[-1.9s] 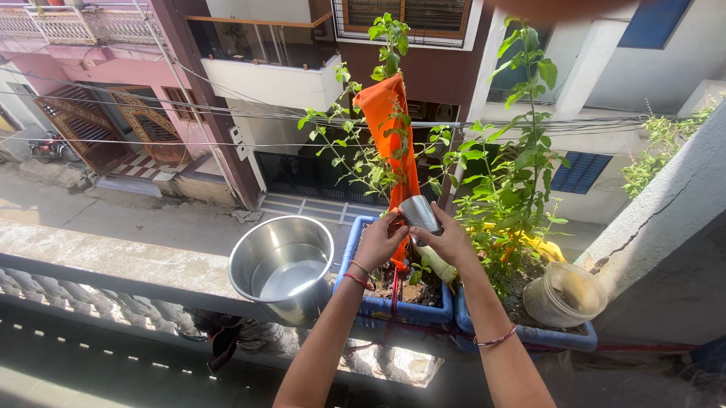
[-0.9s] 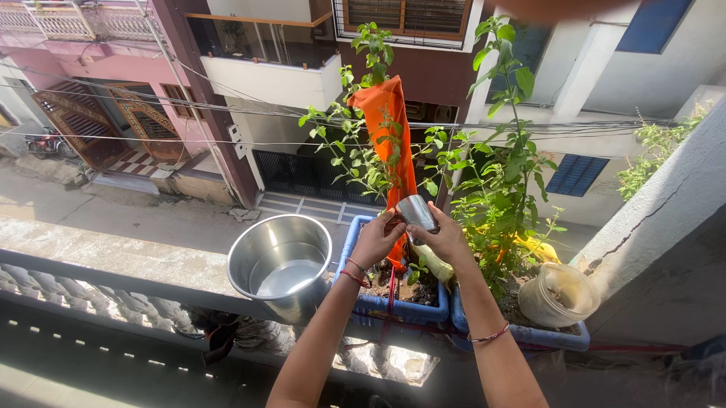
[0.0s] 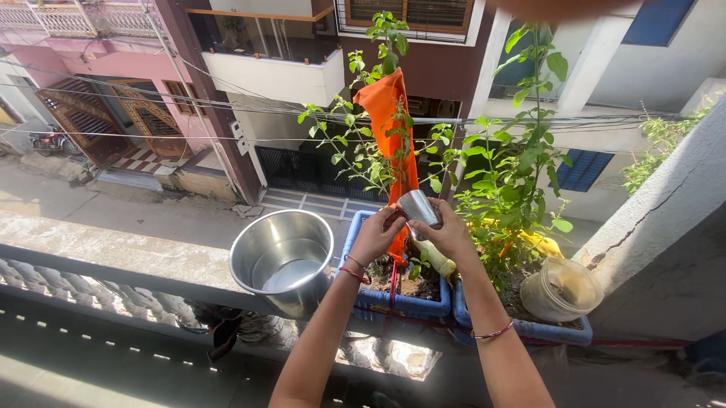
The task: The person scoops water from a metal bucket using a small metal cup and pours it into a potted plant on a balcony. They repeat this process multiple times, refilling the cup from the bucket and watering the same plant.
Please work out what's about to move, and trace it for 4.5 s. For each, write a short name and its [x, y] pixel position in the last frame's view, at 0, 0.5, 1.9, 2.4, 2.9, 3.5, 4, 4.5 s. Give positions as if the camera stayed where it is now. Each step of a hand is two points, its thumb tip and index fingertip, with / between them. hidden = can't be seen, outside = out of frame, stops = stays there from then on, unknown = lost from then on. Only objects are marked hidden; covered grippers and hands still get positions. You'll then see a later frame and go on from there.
small steel cup: [419, 211] [415, 217] [417, 217] [426, 219] [425, 222] [426, 232] [429, 241] [415, 245]
left hand: [403, 220]/[400, 211] [397, 227]/[394, 214] [400, 228]/[397, 213] [407, 230]/[402, 215] [405, 232]/[401, 219] [404, 244]/[406, 233] [406, 249]/[406, 235] [393, 248]/[395, 237]
right hand: [412, 225]/[430, 200] [409, 231]/[424, 205] [412, 227]/[430, 205] [421, 227]/[438, 205] [421, 231]/[435, 210] [423, 243]/[434, 219] [424, 246]/[432, 234] [412, 249]/[421, 233]

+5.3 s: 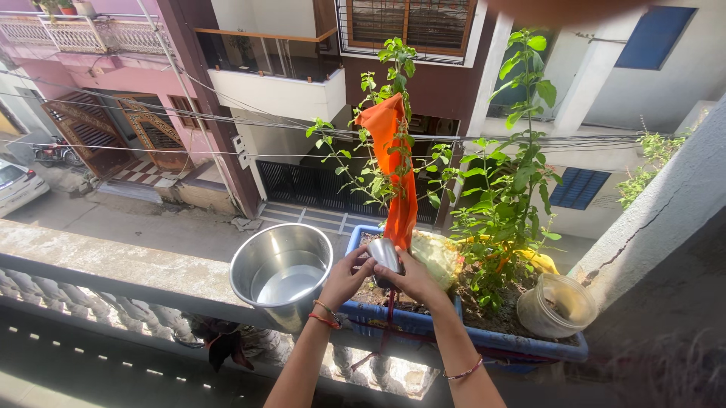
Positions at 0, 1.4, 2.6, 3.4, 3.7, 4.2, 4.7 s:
small steel cup: [383, 258] [298, 272] [282, 282] [268, 287] [268, 288] [270, 286] [278, 304]
left hand: [372, 261]/[364, 246] [302, 282]/[295, 257] [291, 297]/[272, 283] [277, 299]/[262, 283] [277, 302]/[262, 285] [277, 298]/[265, 281] [252, 249]/[255, 238]
right hand: [375, 270]/[398, 248] [303, 321]/[303, 272] [325, 241]/[322, 217] [329, 273]/[333, 272] [319, 258]/[324, 262] [298, 214]/[298, 224] [294, 254]/[296, 261]

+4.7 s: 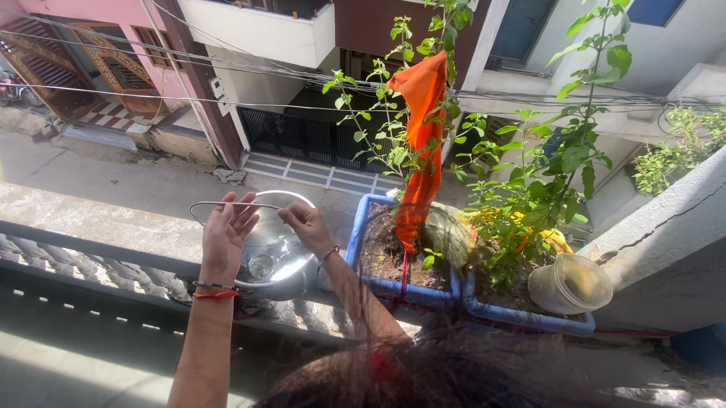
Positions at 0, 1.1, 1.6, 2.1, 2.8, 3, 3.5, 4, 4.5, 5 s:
small steel cup: [261, 267] hidden [452, 407] outside outside outside outside outside outside outside
steel bucket with wire handle: [272, 245] [358, 323] outside outside outside outside outside outside outside outside
left hand: [229, 207]/[233, 193] [308, 285]/[302, 260] [469, 358]/[468, 316] outside outside outside outside outside outside outside
right hand: [279, 213]/[280, 220] [363, 315]/[360, 326] outside outside outside outside outside outside outside outside

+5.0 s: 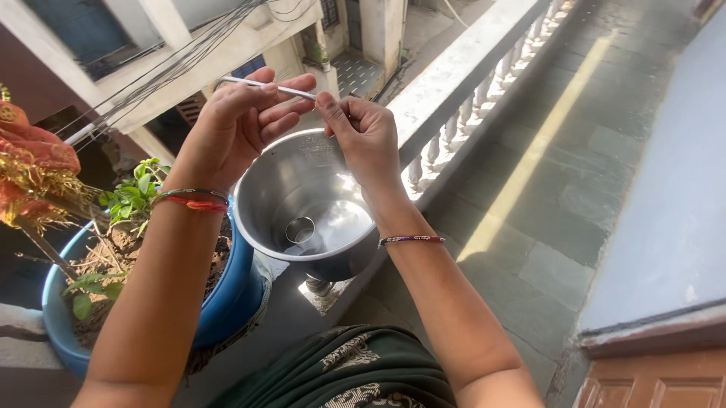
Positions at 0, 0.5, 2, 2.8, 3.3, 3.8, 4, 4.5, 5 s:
small steel cup: [299, 231] [299, 182] [292, 189] [283, 203] [292, 179] [268, 120] [261, 115] [216, 123] [145, 114]
steel bucket with wire handle: [311, 203] [311, 163] [308, 169] stops
left hand: [269, 87]/[276, 83] [280, 77]/[281, 74] [338, 208]/[338, 201] [323, 210]/[320, 197] [323, 207]/[319, 196] [296, 168]/[261, 154] [299, 164]/[259, 148] [266, 164]/[225, 156] [239, 174]/[195, 184]
right hand: [324, 97]/[329, 136] [322, 79]/[331, 111] [357, 170]/[356, 174] [291, 218]/[283, 214] [301, 205]/[284, 185] [281, 161]/[257, 128] [273, 156]/[245, 119] [236, 172]/[216, 136] [183, 172]/[161, 137]

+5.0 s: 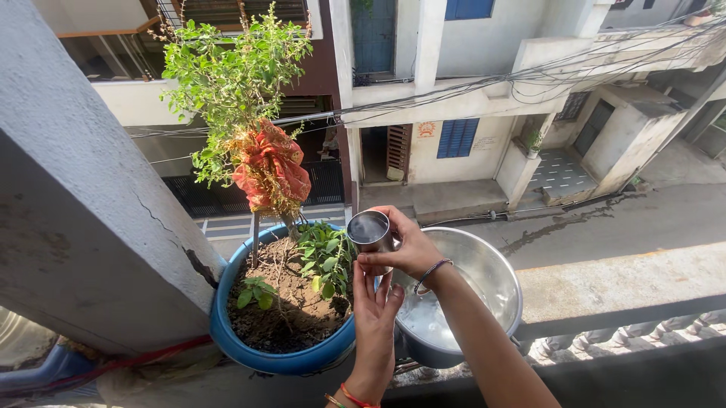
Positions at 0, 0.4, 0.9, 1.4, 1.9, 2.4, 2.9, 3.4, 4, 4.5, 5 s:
small steel cup: [371, 237] [355, 240] [348, 240] [346, 239] [338, 218] [321, 212] [322, 212] [317, 206] [303, 210] [296, 211] [261, 214]
left hand: [398, 288]/[361, 260] [390, 292]/[365, 262] [384, 291]/[366, 263] [381, 290]/[366, 264] [372, 271]/[355, 243] [355, 261]/[341, 237] [354, 260]/[343, 235] [349, 256]/[342, 233] [334, 265]/[321, 238] [297, 251]/[290, 222] [284, 244]/[257, 211]
right hand: [362, 264]/[366, 219] [352, 265]/[354, 221] [349, 265]/[350, 222] [347, 265]/[350, 223] [337, 242]/[338, 201] [318, 234]/[322, 197] [318, 233]/[326, 193] [313, 229]/[325, 187] [297, 227]/[313, 191] [286, 227]/[306, 187] [254, 229]/[281, 194]

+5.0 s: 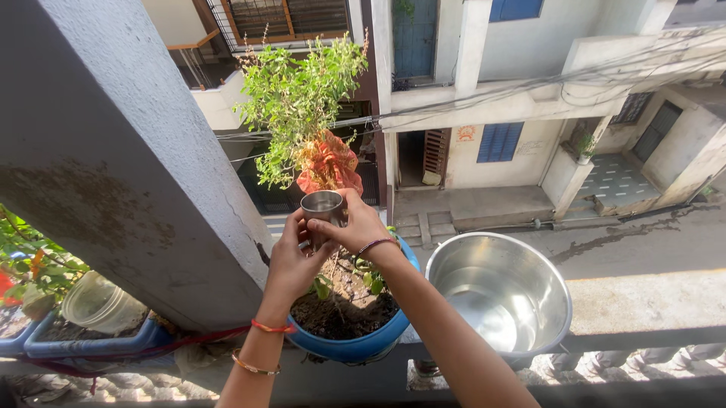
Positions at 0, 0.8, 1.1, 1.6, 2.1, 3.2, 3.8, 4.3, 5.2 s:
small steel cup: [323, 214] [301, 232] [301, 233] [304, 231] [305, 232] [312, 232] stops
left hand: [338, 243]/[312, 211] [306, 254]/[292, 218] [306, 252]/[293, 216] [306, 253]/[289, 215] [308, 253]/[287, 214] [315, 254]/[298, 214] stops
right hand: [311, 228]/[334, 196] [274, 294]/[320, 247] [275, 290]/[318, 245] [275, 294]/[319, 247] [275, 294]/[319, 246] [280, 292]/[323, 247] [280, 292]/[323, 246] [278, 291]/[325, 246] [279, 297]/[327, 252]

